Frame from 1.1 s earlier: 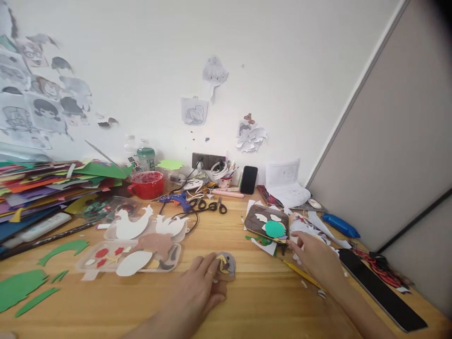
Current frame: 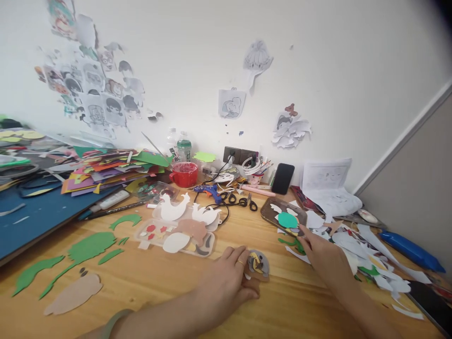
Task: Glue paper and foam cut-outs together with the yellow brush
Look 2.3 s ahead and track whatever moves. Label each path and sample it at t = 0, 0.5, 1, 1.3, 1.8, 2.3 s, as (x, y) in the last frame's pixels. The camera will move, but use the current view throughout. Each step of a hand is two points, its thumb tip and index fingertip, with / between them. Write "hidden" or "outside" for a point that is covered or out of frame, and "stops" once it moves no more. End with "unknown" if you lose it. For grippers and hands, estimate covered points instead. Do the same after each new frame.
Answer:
grey foam cut-out with yellow and black bits: (258, 264) (260, 266) (282, 276) (282, 278) (282, 278) hidden
brown foam cut-out: (258, 276) (249, 282) (249, 274) stops
left hand: (257, 298)/(252, 253) (254, 297)/(251, 257) (241, 250)/(247, 249) (235, 240)/(235, 259) (248, 255)/(241, 263) (241, 245)/(236, 262)
right hand: (299, 237)/(296, 228) (261, 277)/(254, 251) (282, 268)/(275, 253) (291, 245)/(283, 241) (282, 250)/(276, 246) (252, 268)/(247, 261)

